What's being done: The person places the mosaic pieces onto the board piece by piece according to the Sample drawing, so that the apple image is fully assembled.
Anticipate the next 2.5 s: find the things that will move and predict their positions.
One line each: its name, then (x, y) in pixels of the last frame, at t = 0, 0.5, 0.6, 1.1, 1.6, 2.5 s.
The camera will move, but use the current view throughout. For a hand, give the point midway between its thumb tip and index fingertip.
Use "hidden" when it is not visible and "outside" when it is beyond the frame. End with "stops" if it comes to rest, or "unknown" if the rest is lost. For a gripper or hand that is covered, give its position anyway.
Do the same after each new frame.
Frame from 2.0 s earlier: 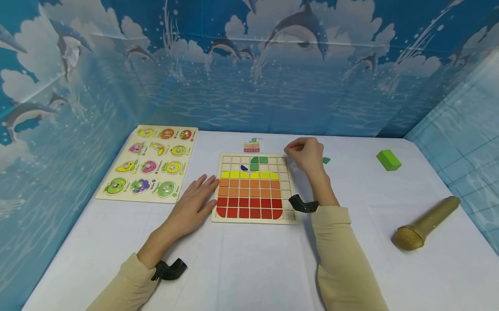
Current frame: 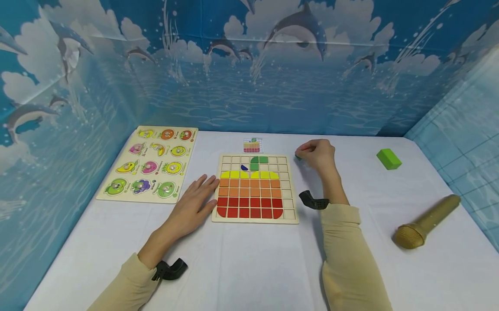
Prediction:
green quarter-circle mosaic piece: (299, 157) (269, 167) (266, 167) stops
right hand: (305, 152) (279, 161) (276, 162) (271, 164) (273, 157) (271, 159)

